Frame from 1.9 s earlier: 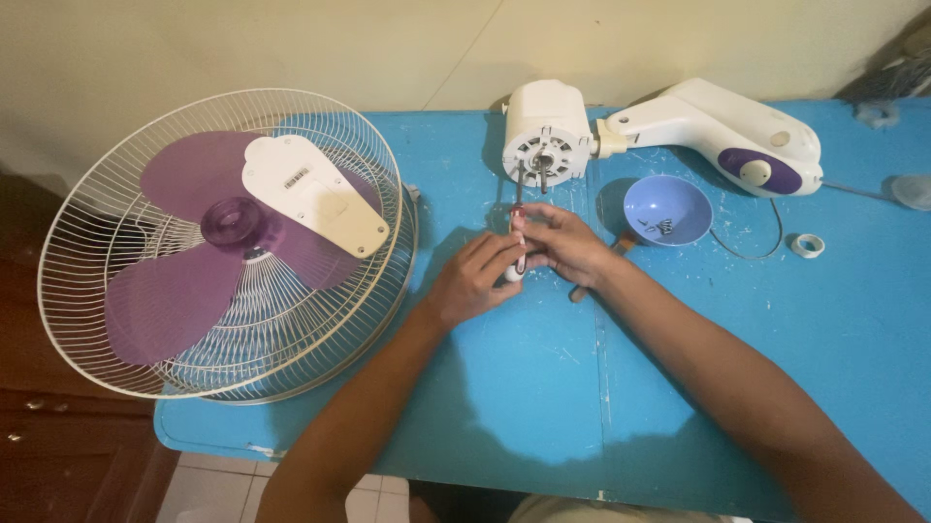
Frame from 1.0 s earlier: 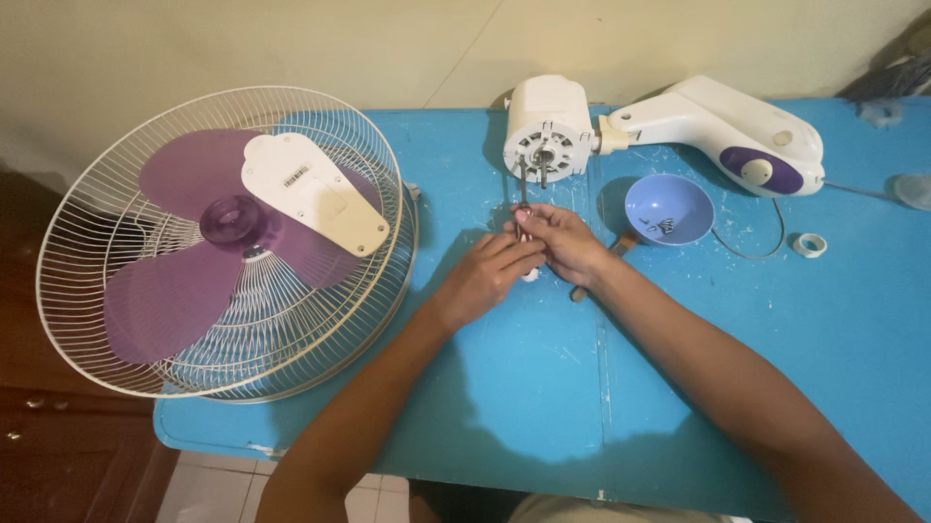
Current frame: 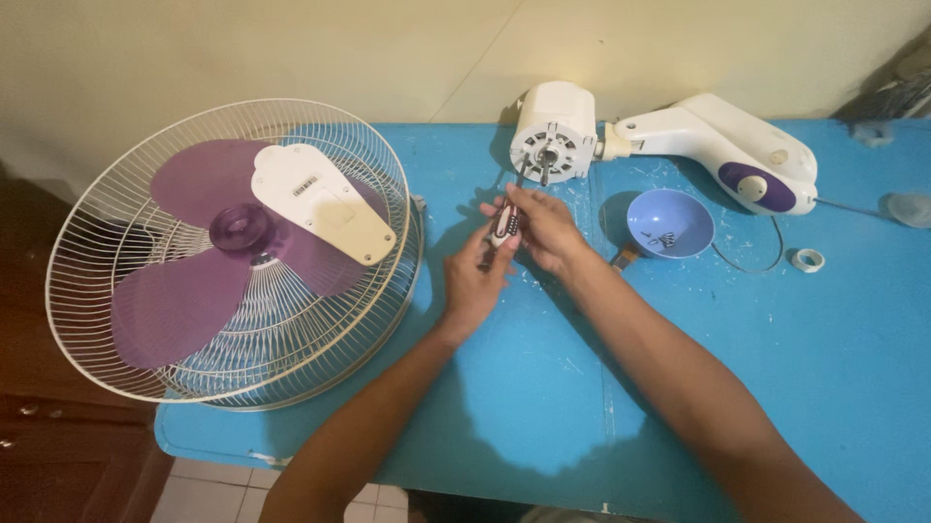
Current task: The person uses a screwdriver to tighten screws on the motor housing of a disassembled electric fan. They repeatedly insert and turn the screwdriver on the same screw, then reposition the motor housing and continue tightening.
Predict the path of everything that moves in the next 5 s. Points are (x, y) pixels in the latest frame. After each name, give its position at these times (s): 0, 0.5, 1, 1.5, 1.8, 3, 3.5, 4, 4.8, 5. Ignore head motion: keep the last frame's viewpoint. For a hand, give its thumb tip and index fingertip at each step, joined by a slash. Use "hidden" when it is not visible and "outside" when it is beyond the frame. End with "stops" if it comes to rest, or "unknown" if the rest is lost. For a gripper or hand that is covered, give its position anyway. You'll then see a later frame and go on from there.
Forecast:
screwdriver with striped handle: (509, 209) (506, 205) (508, 205) (510, 204) (513, 217) (545, 228) (543, 223) stops
white fan motor housing with arm: (659, 135) (659, 135) (659, 135) (659, 135) (659, 135) (658, 128) (657, 119) stops
left hand: (515, 241)/(504, 216) (503, 244)/(491, 210) (497, 251)/(491, 212) (486, 249)/(499, 210) (518, 263)/(510, 225) (535, 290)/(535, 261) (540, 285)/(544, 257) (539, 284)/(543, 256) (538, 189)/(547, 157) (538, 170)/(549, 153)
right hand: (513, 186)/(505, 196) (512, 187)/(507, 196) (514, 188)/(504, 192) (519, 189)/(504, 187) (512, 199)/(503, 207) (721, 176)/(716, 146) (721, 142)/(713, 120) (659, 223)/(655, 225) stops

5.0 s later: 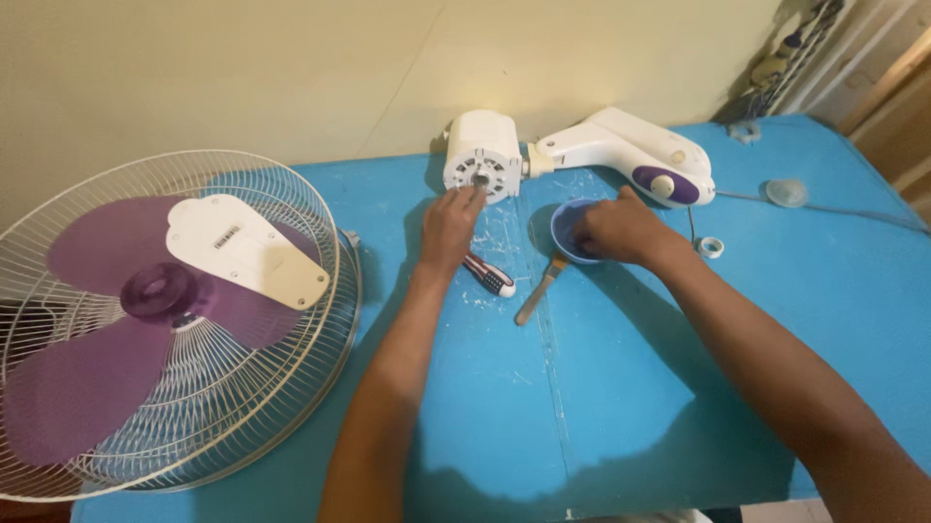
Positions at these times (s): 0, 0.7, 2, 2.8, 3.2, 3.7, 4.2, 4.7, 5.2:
left hand: (475, 207)/(483, 191) (489, 202)/(494, 192) (488, 193)/(496, 184) (498, 197)/(496, 189) (497, 198)/(497, 189) (492, 196)/(497, 189) (498, 195)/(497, 194) (497, 200)/(496, 192) (507, 197)/(494, 170)
right hand: (592, 247)/(588, 249) (551, 196)/(549, 182) (496, 218)/(492, 208) (501, 228)/(497, 215) (497, 225)/(517, 194) (499, 224)/(516, 179) (499, 223)/(513, 184) (513, 226)/(533, 166) (534, 201)/(529, 171)

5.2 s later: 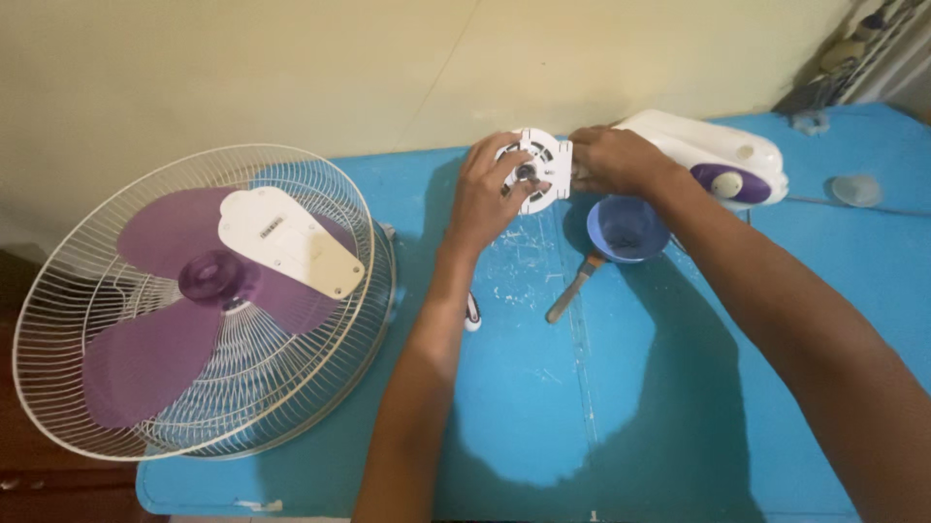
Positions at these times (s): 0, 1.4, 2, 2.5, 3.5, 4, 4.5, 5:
screwdriver with striped handle: (473, 309) (473, 309) (473, 309) (473, 309) (515, 317) (540, 298) (540, 293) (540, 288)
white fan motor housing with arm: (628, 145) (642, 144) (641, 145) (629, 141) (635, 163) stops
left hand: (542, 182)/(530, 154) (512, 213)/(528, 154) (519, 214)/(527, 153) (515, 208)/(536, 150) (532, 307)/(519, 284) (554, 357)/(545, 300) (547, 350)/(542, 302) (544, 344)/(539, 294)
right hand: (571, 186)/(567, 154) (578, 188)/(561, 160) (574, 188)/(567, 163) (582, 191)/(565, 162) (520, 265)/(511, 259) (519, 248)/(512, 251) (524, 241)/(518, 248) (524, 236)/(518, 245)

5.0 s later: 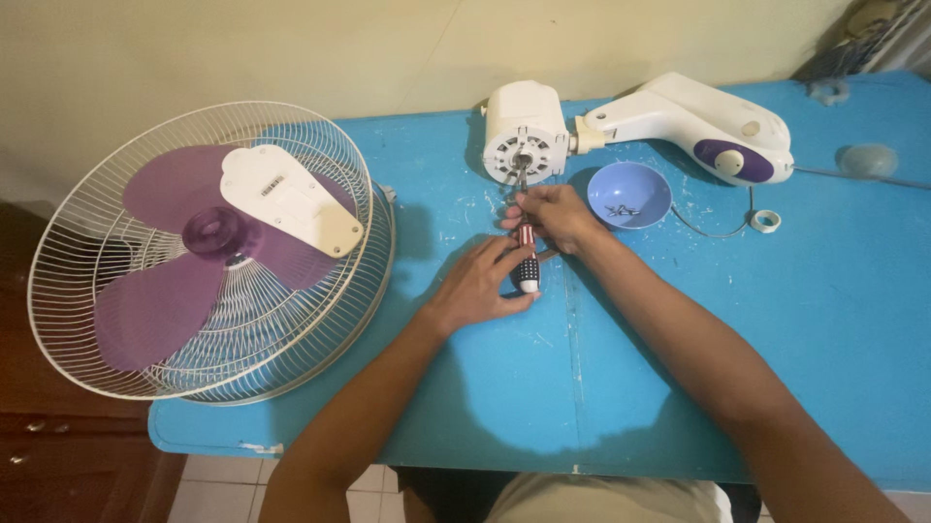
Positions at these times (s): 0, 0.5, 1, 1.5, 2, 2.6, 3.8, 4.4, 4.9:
left hand: (534, 298)/(530, 250) (535, 296)/(530, 247) (533, 296)/(538, 271) (538, 290)/(519, 264) (525, 287)/(544, 267) (534, 292)/(539, 269) (525, 278)/(545, 260) (525, 281)/(535, 260) (520, 277)/(529, 262)
right hand: (519, 196)/(513, 205) (520, 195)/(514, 202) (523, 201)/(506, 203) (539, 233)/(522, 225) (538, 236)/(538, 224) (537, 243)/(542, 240) (527, 282)/(535, 222) (521, 289)/(518, 234) (528, 288)/(525, 235)

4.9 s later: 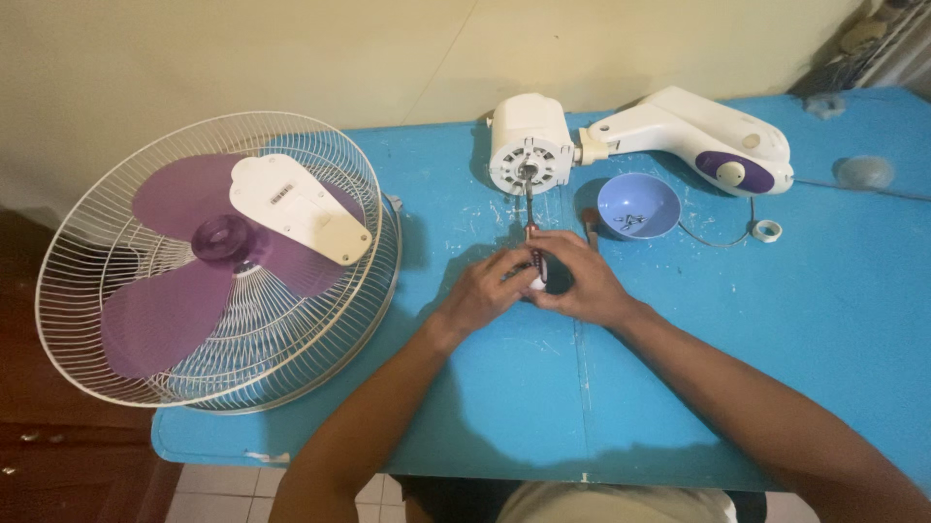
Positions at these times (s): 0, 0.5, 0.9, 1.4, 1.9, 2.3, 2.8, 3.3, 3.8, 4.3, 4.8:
screwdriver with striped handle: (534, 240) (530, 233) (531, 234) (527, 230) (528, 230) (528, 228) (527, 228) (530, 228) (532, 227) (531, 228) (524, 255)
left hand: (525, 286)/(534, 271) (523, 276)/(551, 256) (534, 275)/(533, 259) (518, 268)/(537, 232) (529, 272)/(530, 233) (521, 264)/(534, 229) (521, 260)/(532, 228) (524, 261)/(532, 224) (519, 262)/(533, 228) (521, 266)/(534, 227) (518, 262)/(525, 242)
right hand: (533, 296)/(530, 244) (531, 289)/(537, 244) (527, 290)/(530, 253) (530, 279)/(521, 257) (523, 289)/(524, 266) (521, 290)/(525, 268) (523, 280)/(521, 264) (526, 275)/(523, 249) (526, 282)/(527, 262) (526, 290)/(523, 272) (531, 276)/(542, 266)

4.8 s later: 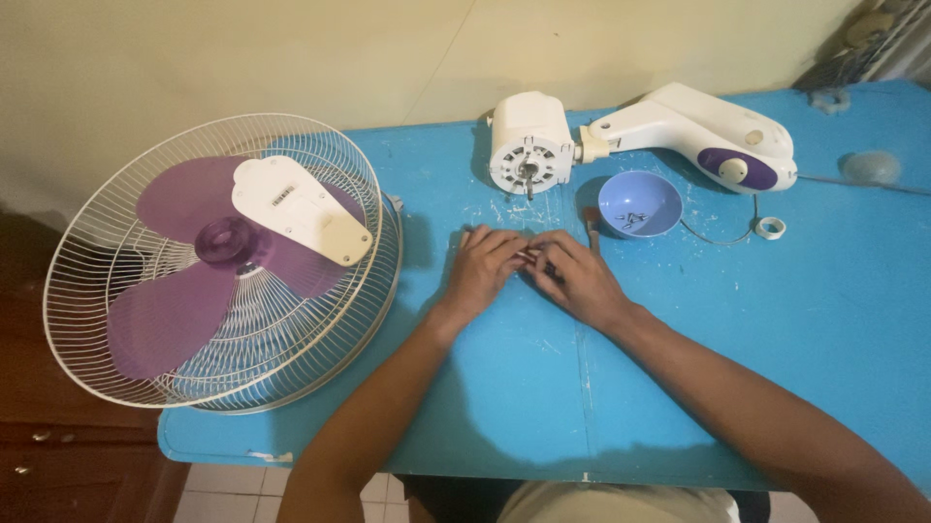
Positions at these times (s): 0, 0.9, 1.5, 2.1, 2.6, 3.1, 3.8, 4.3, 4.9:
left hand: (518, 261)/(525, 240) (528, 188)/(518, 193) (522, 189)/(519, 193) (530, 192)/(519, 194) (531, 194)/(520, 194) (535, 213)/(520, 211) (509, 232)/(507, 227) (532, 212)/(518, 194) (527, 198)/(532, 185)

